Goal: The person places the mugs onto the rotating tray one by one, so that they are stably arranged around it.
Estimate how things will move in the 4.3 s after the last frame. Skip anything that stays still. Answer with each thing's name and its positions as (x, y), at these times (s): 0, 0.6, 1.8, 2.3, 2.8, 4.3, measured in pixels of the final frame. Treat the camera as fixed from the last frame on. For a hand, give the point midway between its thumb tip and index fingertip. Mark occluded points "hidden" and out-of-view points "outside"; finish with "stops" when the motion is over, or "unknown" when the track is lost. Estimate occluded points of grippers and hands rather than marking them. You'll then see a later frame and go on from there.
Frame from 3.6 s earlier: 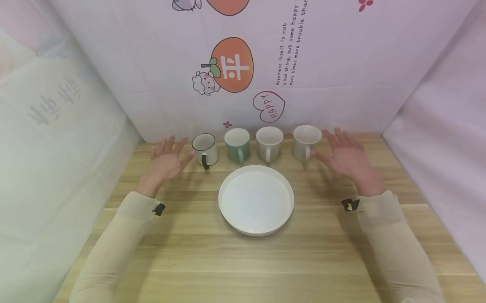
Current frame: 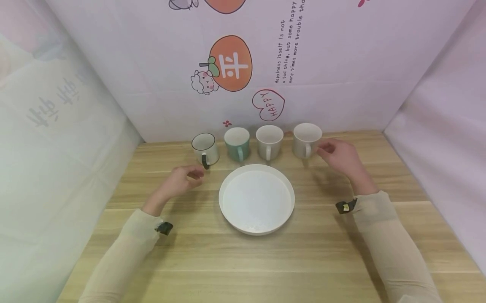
left hand: (209, 177) (212, 179) (220, 186) (223, 187) stops

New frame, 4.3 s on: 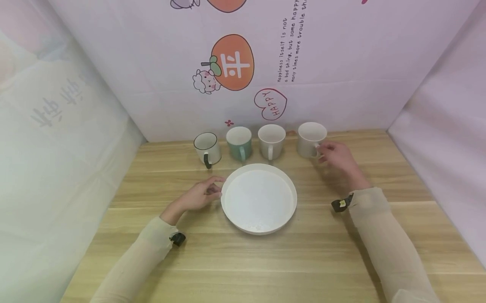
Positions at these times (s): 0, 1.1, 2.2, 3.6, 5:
wide white mug: (311, 139) (312, 138) (314, 139) (308, 142) (289, 149)
right hand: (322, 148) (322, 148) (324, 148) (322, 151) (306, 159)

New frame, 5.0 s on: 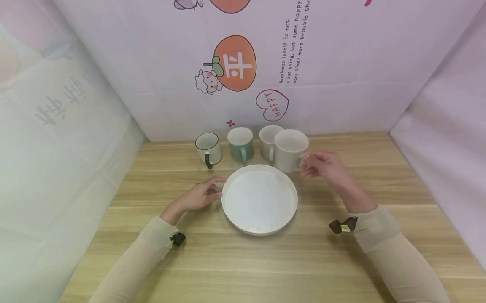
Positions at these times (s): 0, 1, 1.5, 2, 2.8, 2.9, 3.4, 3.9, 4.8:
wide white mug: (290, 150) (272, 158) (262, 163) (254, 168) (244, 174) (243, 174) (239, 175) stops
right hand: (307, 160) (291, 168) (282, 173) (274, 176) (262, 182) (262, 182) (259, 185) (258, 185) (261, 174)

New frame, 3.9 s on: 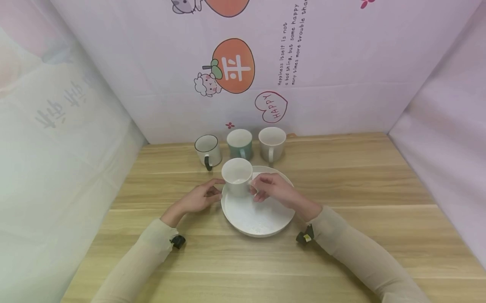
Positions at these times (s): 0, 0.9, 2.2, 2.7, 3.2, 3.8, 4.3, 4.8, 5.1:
wide white mug: (238, 177) (237, 177) (238, 177) (237, 178) (237, 178) (236, 180) (234, 184) stops
right hand: (257, 187) (260, 175) (261, 164) (271, 159) (277, 159) (282, 156) stops

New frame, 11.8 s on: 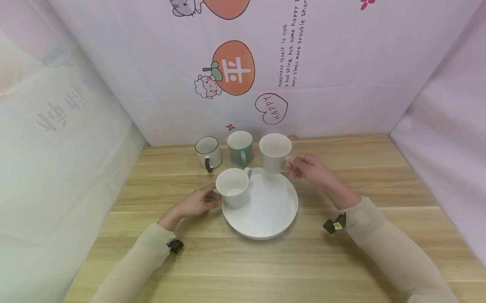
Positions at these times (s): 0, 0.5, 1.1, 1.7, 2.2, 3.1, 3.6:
tapered white mug: (275, 153) (273, 161) (267, 170) (263, 174) stops
right hand: (294, 163) (294, 171) (290, 179) (287, 183) (284, 181) (285, 174) (286, 169)

